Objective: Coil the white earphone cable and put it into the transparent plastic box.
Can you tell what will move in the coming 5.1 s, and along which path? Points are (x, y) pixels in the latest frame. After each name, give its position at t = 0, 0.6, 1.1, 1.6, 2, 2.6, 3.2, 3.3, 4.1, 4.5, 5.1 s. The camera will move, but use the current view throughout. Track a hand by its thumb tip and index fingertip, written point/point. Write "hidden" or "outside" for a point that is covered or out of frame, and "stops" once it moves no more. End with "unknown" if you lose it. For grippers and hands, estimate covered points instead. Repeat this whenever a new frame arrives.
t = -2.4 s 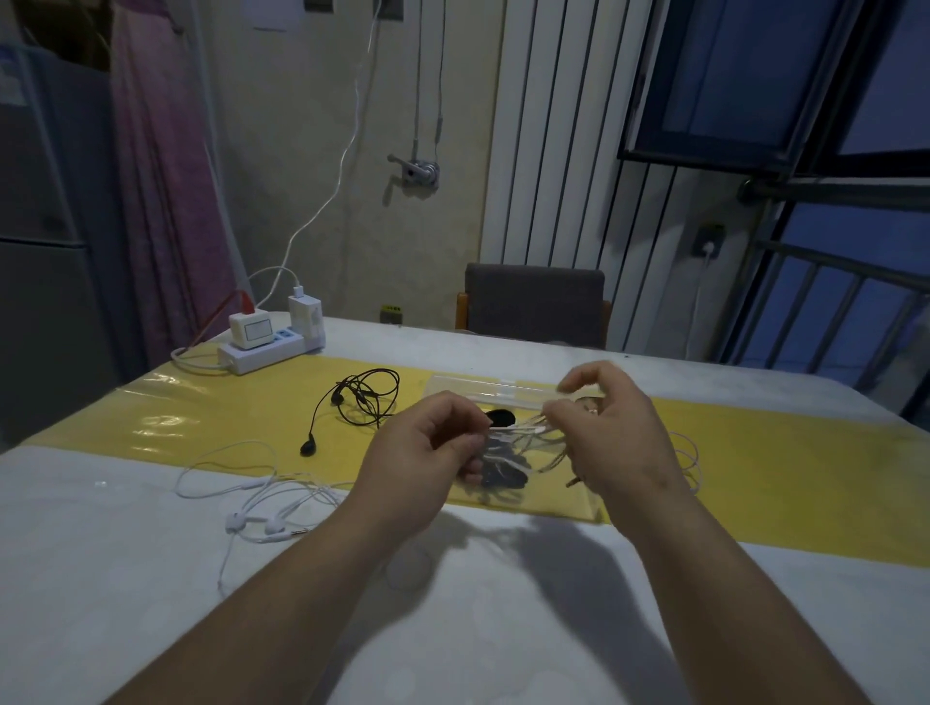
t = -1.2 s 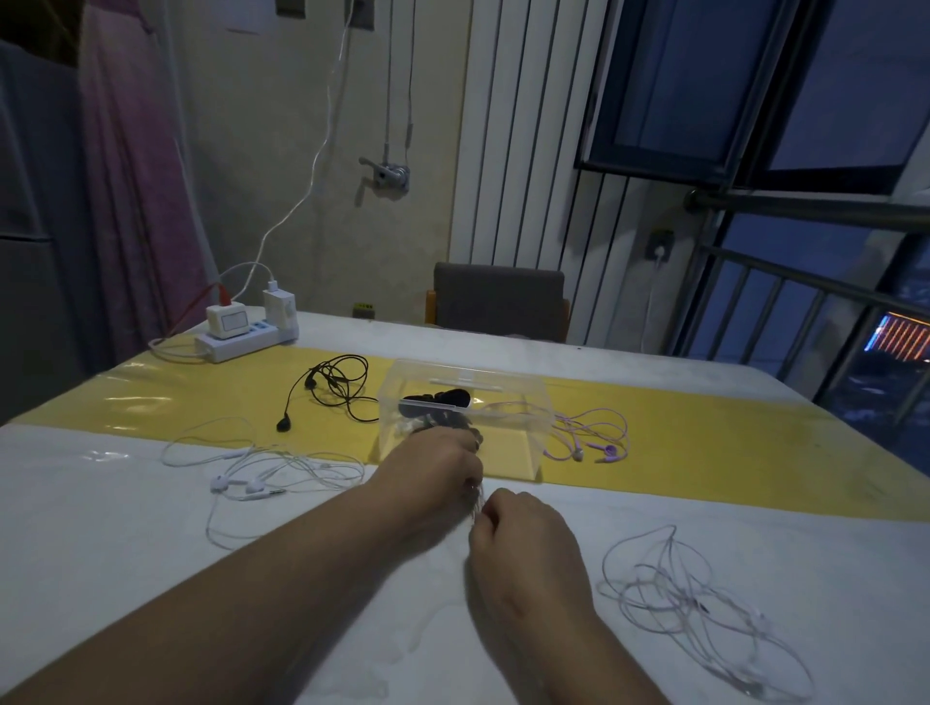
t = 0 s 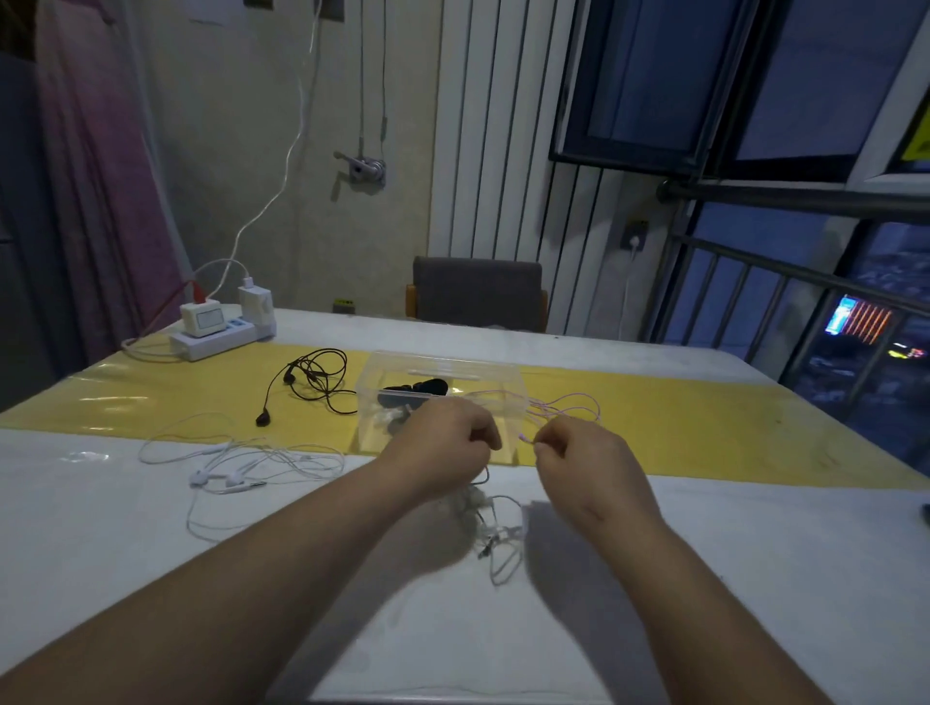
white earphones with inline remote: hidden (633, 554) (598, 417) (489, 267) (422, 210) (376, 382) (385, 406) (390, 420) (371, 443) (392, 440) (394, 413)
left hand: (476, 440)/(501, 442) (572, 486)/(561, 488) (536, 381)/(535, 397) (450, 293)/(457, 296) (398, 243)/(404, 247) (358, 364)/(354, 371) (315, 340)/(318, 349) (307, 336)/(310, 345) (327, 344)/(326, 351) (351, 357)/(330, 385) (341, 371)/(348, 352)
right hand: (545, 440)/(531, 442) (631, 598)/(623, 519) (601, 420)/(607, 417) (500, 228)/(492, 223) (427, 148)/(422, 141) (390, 399)/(397, 389) (427, 376)/(436, 387) (449, 361)/(455, 377) (409, 371)/(409, 393) (451, 343)/(434, 369) (411, 370)/(402, 389)

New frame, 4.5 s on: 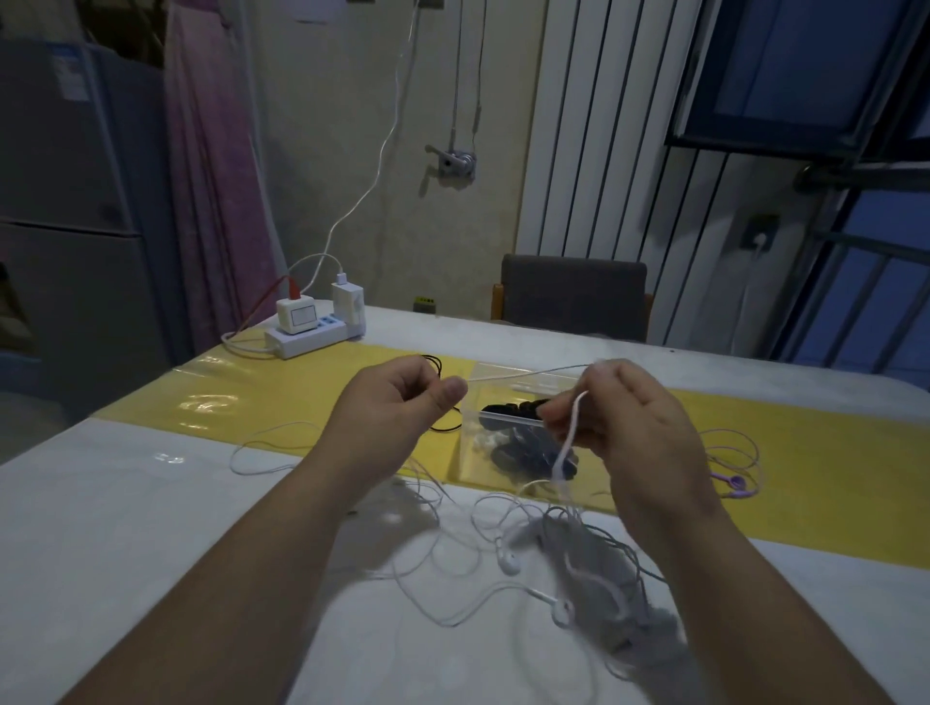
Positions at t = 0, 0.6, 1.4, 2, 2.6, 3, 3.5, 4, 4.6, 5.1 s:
white earphones with inline remote: (530, 501) (533, 464) (492, 452) (504, 449) (502, 428) (489, 409) (506, 421) (500, 452) (508, 486) (499, 496)
left hand: (462, 375)/(435, 406) (453, 392)/(461, 368) (364, 326)/(364, 309) (440, 343)/(454, 331) (436, 355)/(442, 378) (387, 325)/(403, 346) (446, 349)/(449, 372) (453, 370)/(453, 367) (516, 425)/(511, 427) (437, 375)/(441, 389)
right hand: (593, 365)/(569, 397) (535, 395)/(525, 420) (492, 465)/(491, 480) (509, 418)/(498, 444) (521, 413)/(512, 443) (526, 413)/(517, 422) (548, 395)/(529, 410) (540, 405)/(530, 414) (541, 412)/(527, 404) (596, 411)/(573, 400)

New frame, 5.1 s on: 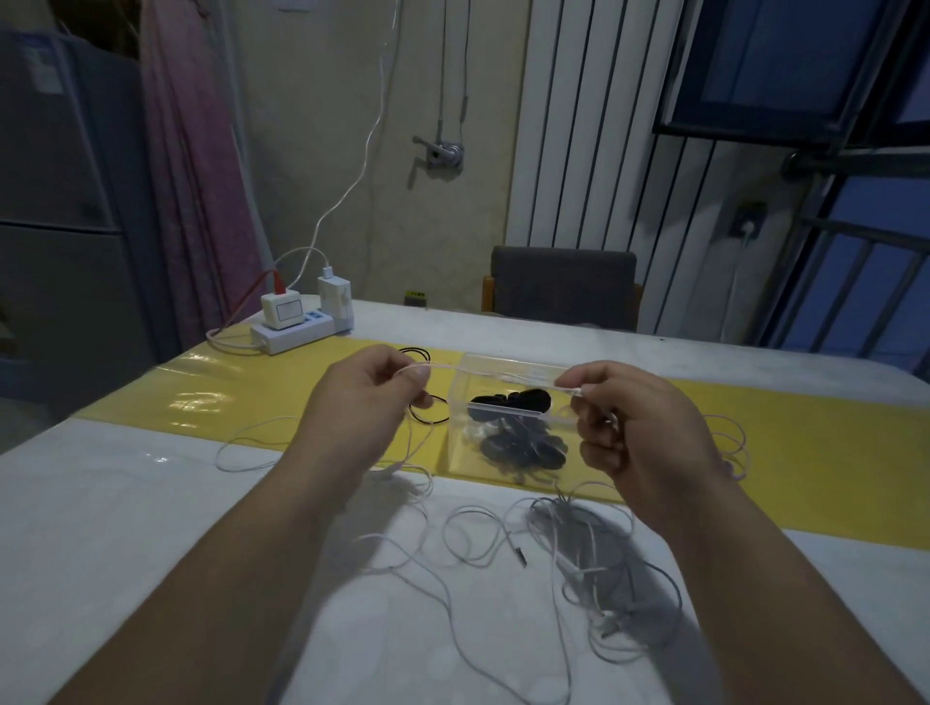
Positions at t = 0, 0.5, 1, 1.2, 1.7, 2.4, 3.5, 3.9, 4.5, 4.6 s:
white earphones with inline remote: (487, 487) (483, 471) (485, 434) (486, 455) (484, 441) (486, 443) (490, 420) (501, 437) (491, 433) (483, 425)
left hand: (423, 367)/(427, 381) (448, 378)/(457, 368) (438, 358)/(445, 350) (390, 343)/(406, 335) (420, 402)/(432, 327) (433, 370)/(467, 337) (385, 382)/(385, 382) (484, 460)/(510, 398) (455, 411)/(461, 414) (405, 372)/(411, 379)
right hand: (583, 399)/(559, 389) (519, 395)/(506, 413) (485, 415)/(463, 424) (495, 429)/(471, 450) (504, 429)/(498, 451) (500, 426)/(522, 458) (520, 422)/(513, 445) (508, 426)/(508, 447) (499, 430)/(501, 457) (505, 431)/(509, 458)

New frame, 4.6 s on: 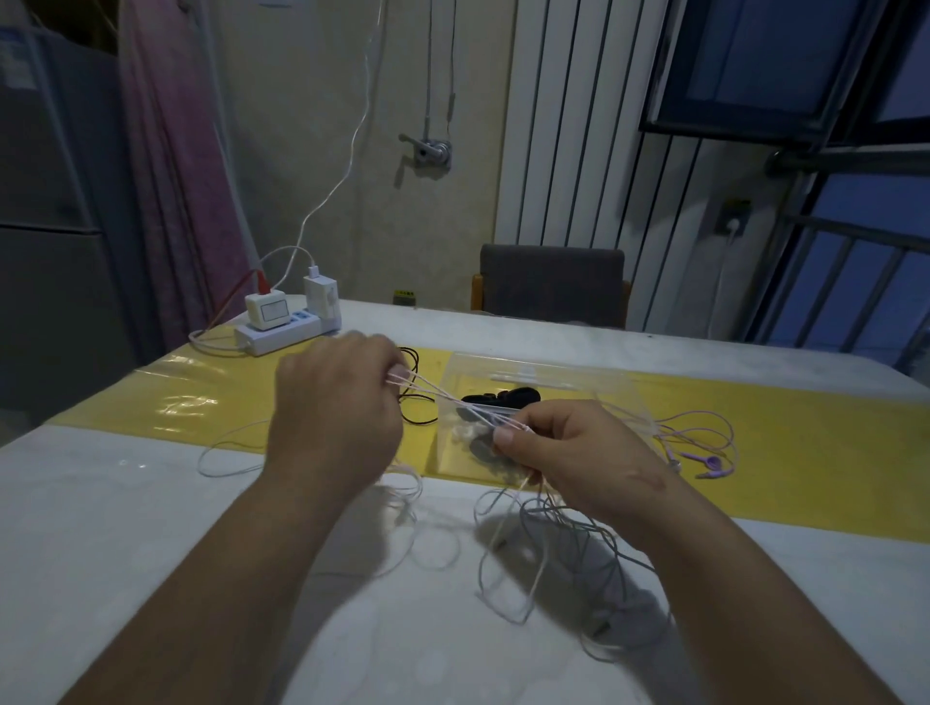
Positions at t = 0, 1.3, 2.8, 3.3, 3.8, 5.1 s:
white earphones with inline remote: (472, 424) (452, 388) (477, 425) (476, 407) (477, 424) (468, 415)
left hand: (391, 372)/(398, 379) (369, 346)/(370, 358) (475, 424)/(461, 437) (446, 373)/(425, 400) (490, 428)/(478, 429) (448, 393)/(436, 407)
right hand: (494, 430)/(498, 458) (517, 395)/(511, 421) (498, 420)/(497, 444) (517, 405)/(505, 431) (494, 419)/(491, 444) (509, 407)/(507, 429)

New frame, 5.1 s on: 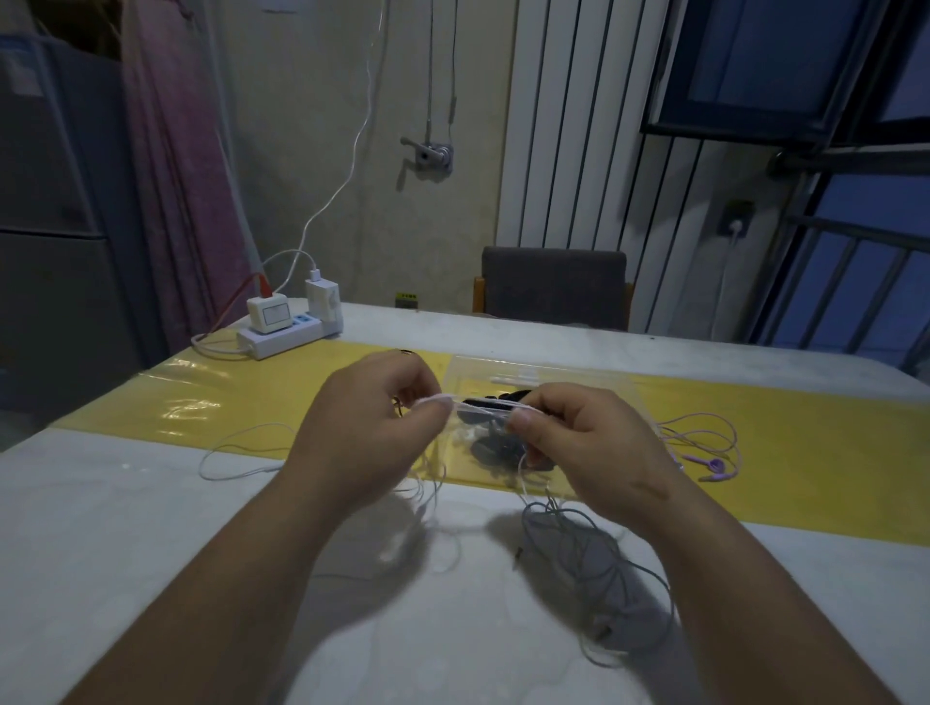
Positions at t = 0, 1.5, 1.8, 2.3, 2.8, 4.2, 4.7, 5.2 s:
white earphones with inline remote: (468, 419) (472, 438) (445, 401) (461, 414) (472, 397) (414, 371) (437, 368) (445, 376)
left hand: (448, 397)/(436, 410) (484, 413)/(479, 417) (411, 349)/(408, 370) (437, 408)/(445, 429) (449, 395)/(456, 421) (396, 328)/(419, 338) (358, 309)/(369, 343) (346, 311)/(409, 300)
right hand: (509, 410)/(507, 432) (498, 414)/(496, 446) (515, 410)/(511, 438) (564, 361)/(548, 398) (570, 377)/(578, 384) (460, 430)/(457, 454) (524, 359)/(537, 416) (530, 378)/(545, 423)

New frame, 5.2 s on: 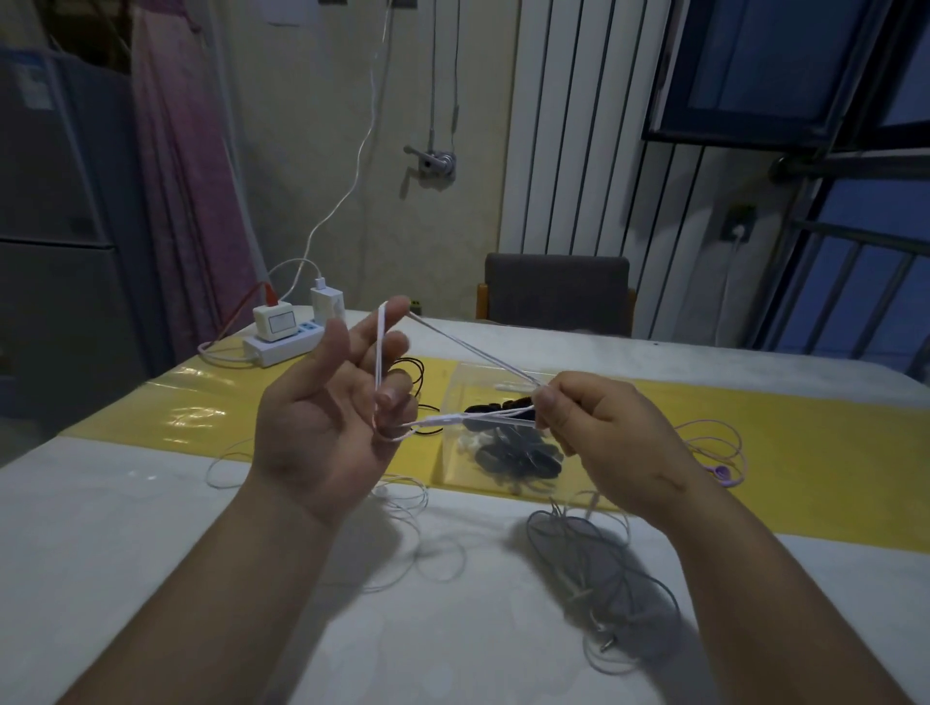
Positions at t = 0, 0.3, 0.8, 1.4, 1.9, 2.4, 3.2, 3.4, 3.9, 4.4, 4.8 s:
white earphones with inline remote: (450, 385) (477, 413) (468, 377) (457, 387) (387, 403) (459, 383) (471, 339) (461, 338) (505, 417) (525, 436) (540, 404)
left hand: (353, 322)/(415, 309) (398, 346)/(425, 341) (377, 324)/(392, 274) (347, 332)/(346, 350) (341, 331)/(345, 351) (380, 360)/(370, 374) (377, 286)/(401, 270) (364, 270)/(394, 253) (450, 339)/(464, 383) (517, 384)/(499, 430) (513, 387)/(509, 342)
right hand: (534, 386)/(550, 431) (553, 382)/(596, 451) (550, 387)/(571, 439) (547, 392)/(552, 438) (447, 464)/(485, 480) (553, 379)/(563, 430) (567, 347)/(595, 412) (554, 352)/(574, 431) (540, 370)/(541, 389) (535, 386)/(522, 402) (575, 373)/(588, 401)

